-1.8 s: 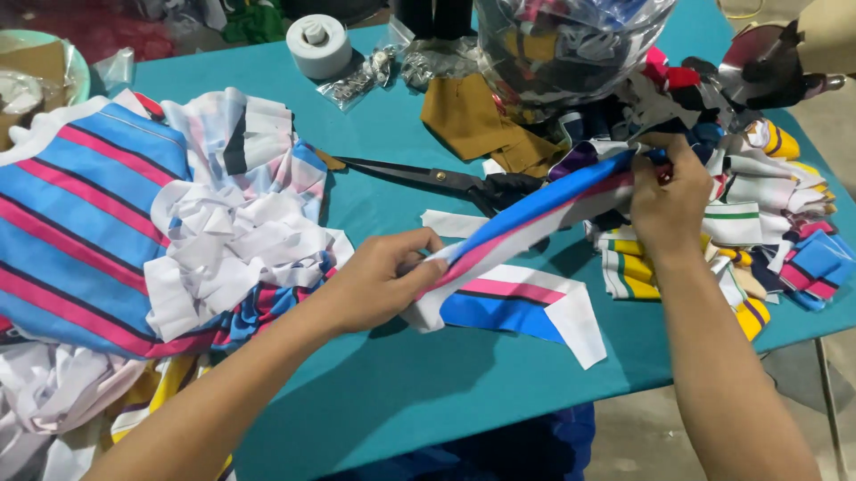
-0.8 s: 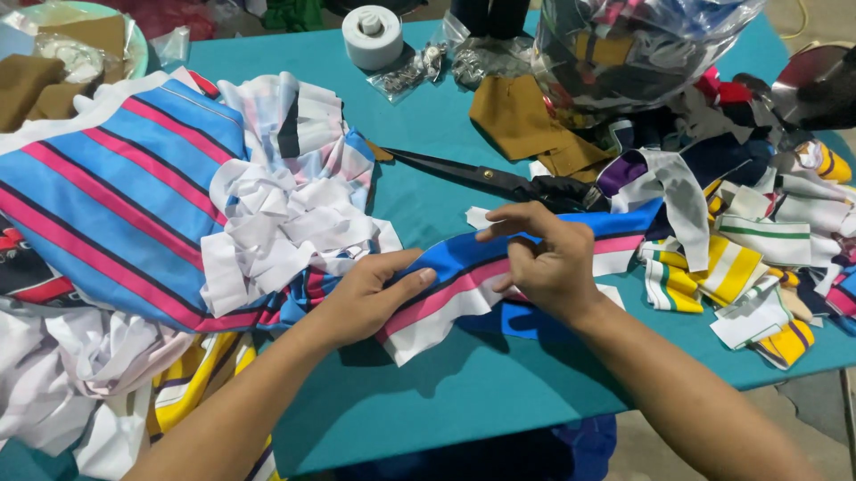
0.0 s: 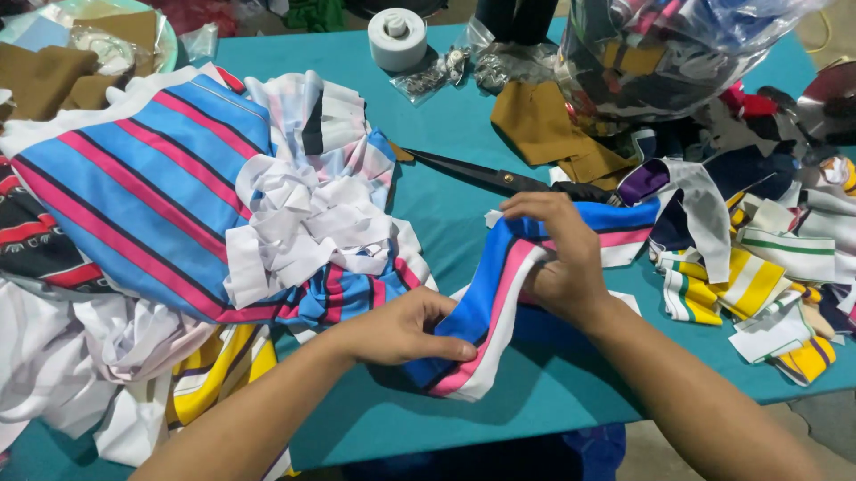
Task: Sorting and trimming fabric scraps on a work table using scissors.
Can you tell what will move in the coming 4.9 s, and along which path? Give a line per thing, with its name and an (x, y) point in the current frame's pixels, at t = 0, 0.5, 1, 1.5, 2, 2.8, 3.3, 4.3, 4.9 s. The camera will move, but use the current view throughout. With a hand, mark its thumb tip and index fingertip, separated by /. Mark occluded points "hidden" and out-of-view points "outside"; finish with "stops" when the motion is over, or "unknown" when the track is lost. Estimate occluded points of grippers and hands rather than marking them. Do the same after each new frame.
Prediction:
blue, pink and white striped fabric strip: (498, 287) (454, 261) (479, 253) (447, 276) (442, 259) (469, 263) (431, 237) (473, 283) (474, 283)
left hand: (483, 352)/(484, 344) (457, 292)/(459, 241) (449, 267)/(434, 217) (423, 245)/(423, 247) (371, 209)/(383, 235) (448, 264)/(456, 260) (373, 220)/(378, 210) (430, 272)/(437, 257) (460, 307)/(457, 286)
right hand: (503, 237)/(508, 214) (478, 266)/(474, 270) (500, 235)/(493, 218) (460, 305)/(453, 257) (471, 273)/(467, 281) (473, 284)/(453, 227) (479, 278)/(482, 269) (490, 305)/(480, 266) (491, 294)/(473, 275)

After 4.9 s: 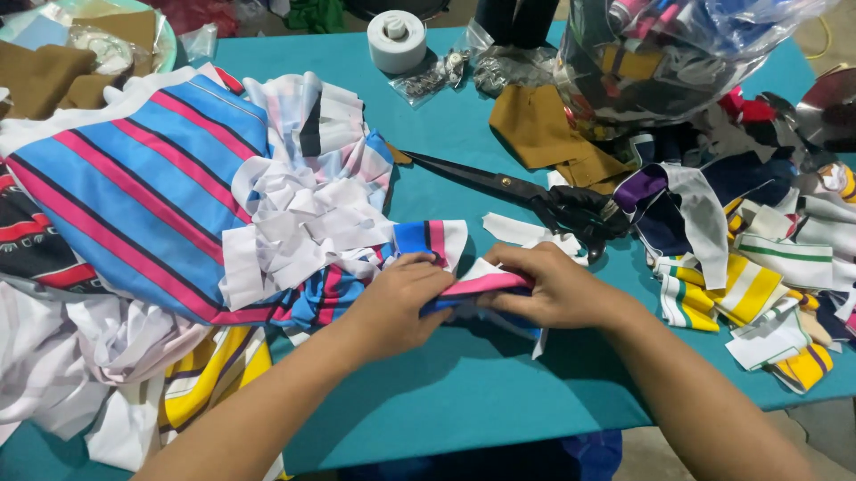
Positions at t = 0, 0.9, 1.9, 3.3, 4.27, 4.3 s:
blue, pink and white striped fabric strip: (471, 285) (451, 269) (441, 255) (506, 202) (479, 231) (478, 231)
left hand: (457, 309)/(453, 288) (417, 278)/(434, 242) (401, 255)/(417, 227) (489, 227)/(522, 169) (525, 271)/(517, 252) (524, 271)/(517, 252)
right hand: (487, 296)/(469, 277) (512, 244)/(507, 240) (519, 216)/(528, 211) (532, 199)/(544, 192) (555, 195)/(559, 186) (554, 195)/(560, 184)

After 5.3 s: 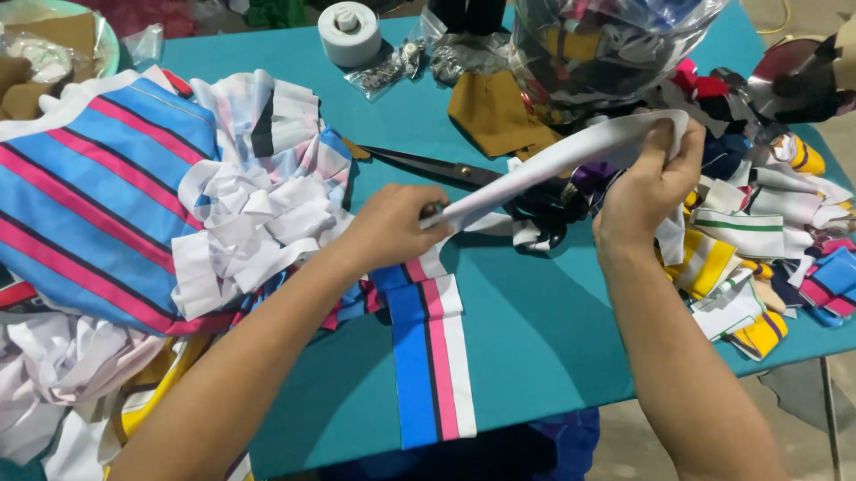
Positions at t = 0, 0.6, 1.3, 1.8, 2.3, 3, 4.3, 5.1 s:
blue, pink and white striped fabric strip: (431, 281) (419, 270) (411, 281) (460, 254) (437, 248) (449, 241) (421, 183) (418, 176)
left hand: (449, 220)/(450, 195) (344, 216)/(338, 199) (390, 140)/(381, 89) (434, 166)/(442, 133) (391, 86)/(384, 63) (443, 142)/(443, 147) (452, 231)/(434, 162) (446, 238)/(455, 203)
right hand: (671, 121)/(654, 125) (526, 191)/(513, 178) (439, 294)/(434, 226) (476, 202)/(468, 196) (457, 255)/(461, 160) (456, 234)/(482, 137) (454, 214)/(461, 161) (464, 206)/(471, 164)

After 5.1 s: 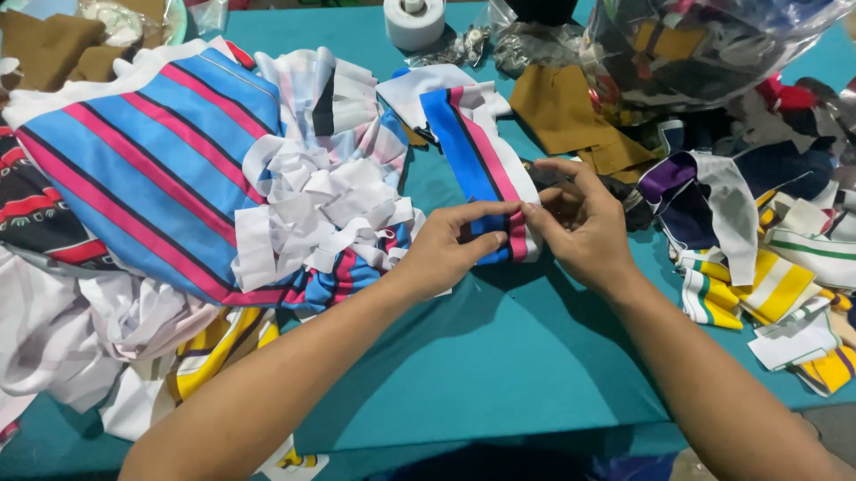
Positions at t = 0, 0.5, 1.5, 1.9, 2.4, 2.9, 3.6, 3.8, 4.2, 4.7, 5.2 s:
blue, pink and white striped fabric strip: (479, 174) (488, 164) (480, 170) (487, 155) (461, 153) (484, 144) (494, 150) (477, 175) (471, 173) (451, 179) (495, 213)
large black scissors: (538, 174) (538, 174) (538, 174) (538, 174) (538, 174) (538, 174) (538, 174) (538, 174) (525, 173) (542, 172) (627, 157)
left hand: (502, 239)/(514, 204) (502, 241)/(510, 211) (498, 238)/(510, 206) (499, 238)/(510, 209) (493, 235)/(505, 207) (487, 229)/(502, 201) (485, 225)/(512, 205) (487, 220)/(508, 198) (485, 226)/(509, 197) (485, 230)/(497, 180) (528, 284)/(530, 211)
right hand: (524, 208)/(535, 166) (519, 217)/(529, 179) (520, 217)/(538, 178) (517, 225)/(532, 187) (517, 220)/(525, 190) (519, 220)/(521, 185) (519, 222)/(526, 191) (547, 203)/(541, 160) (558, 216)/(554, 177) (563, 193)/(568, 169) (636, 180)/(652, 162)

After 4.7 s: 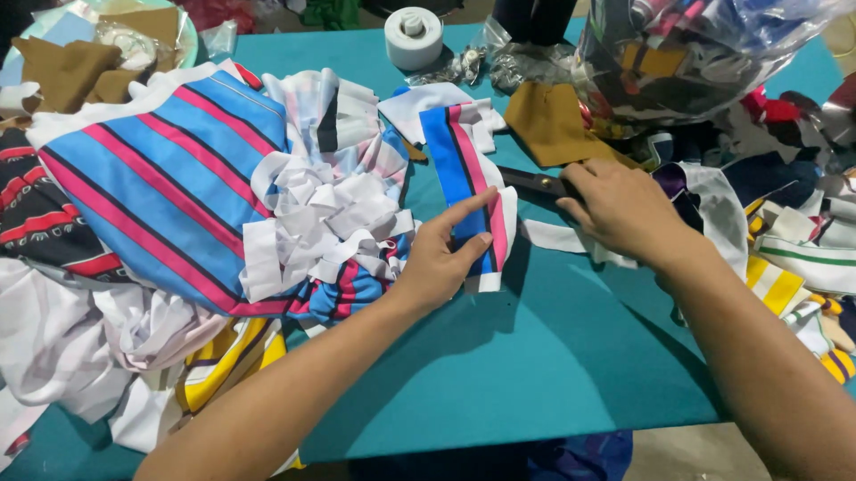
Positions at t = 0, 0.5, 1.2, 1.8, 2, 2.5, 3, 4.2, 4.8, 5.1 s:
blue, pink and white striped fabric strip: (464, 184) (502, 215) (513, 224) (509, 217) (508, 215) (508, 215) (508, 215) (484, 198) (483, 188) (483, 188)
large black scissors: (542, 183) (622, 168) (618, 177) (617, 178) (620, 171) (538, 166) (470, 201) (572, 160) (577, 153) (581, 145)
narrow white fabric scrap: (559, 238) (559, 238) (559, 238) (559, 238) (559, 238) (597, 266) (549, 269) (576, 262) (570, 257) (540, 249)
left hand: (488, 239)/(498, 191) (530, 290)/(531, 220) (458, 122)/(453, 104) (455, 115)/(458, 91) (498, 197)/(499, 182) (530, 209)/(544, 198) (508, 186)/(514, 215) (499, 213)/(505, 187) (557, 280)/(539, 192) (536, 247)/(539, 242)
right hand: (563, 203)/(567, 180) (633, 191)/(648, 174) (626, 199)/(643, 181) (623, 199)/(645, 188) (628, 194)/(646, 182) (557, 195)/(558, 160) (551, 235)/(544, 195) (571, 239)/(587, 180) (571, 253)/(587, 179) (583, 233)/(593, 176)

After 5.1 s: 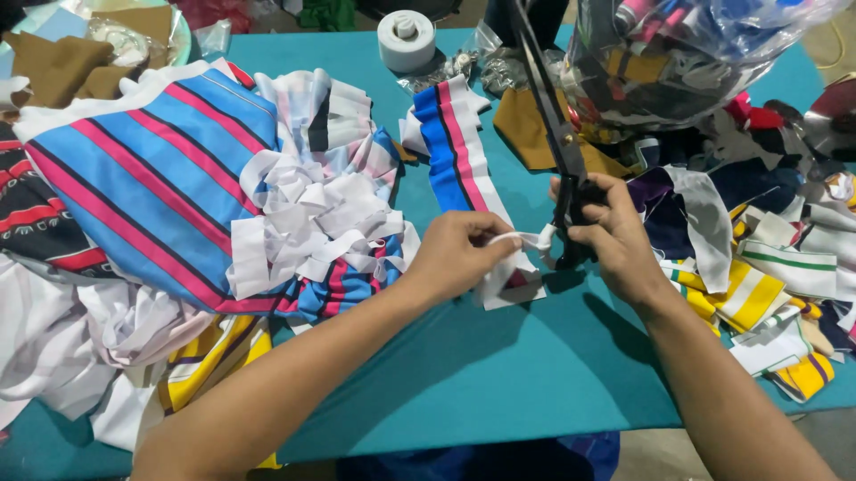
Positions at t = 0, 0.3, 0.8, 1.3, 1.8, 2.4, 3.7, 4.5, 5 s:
large black scissors: (564, 144) (540, 153) (516, 166) (541, 161) (550, 159) (545, 160) (520, 169) (510, 187) (523, 173)
narrow white fabric scrap: (522, 246) (530, 251) (551, 273) (542, 269) (533, 254) (520, 256) (535, 233) (552, 296) (535, 288)
left hand: (519, 244)/(522, 239) (543, 264)/(539, 249) (540, 275)/(528, 263) (537, 259)/(543, 236) (522, 259)/(522, 252) (500, 246)/(510, 235) (549, 271)/(559, 278) (537, 296)/(551, 285) (540, 261)/(547, 256)
right hand: (566, 231)/(576, 175) (556, 228)/(559, 184) (546, 235)/(537, 195) (560, 239)/(552, 195) (553, 229)/(559, 188) (548, 229)/(558, 185) (552, 241)/(542, 199) (544, 279)/(526, 209) (534, 269)/(538, 204)

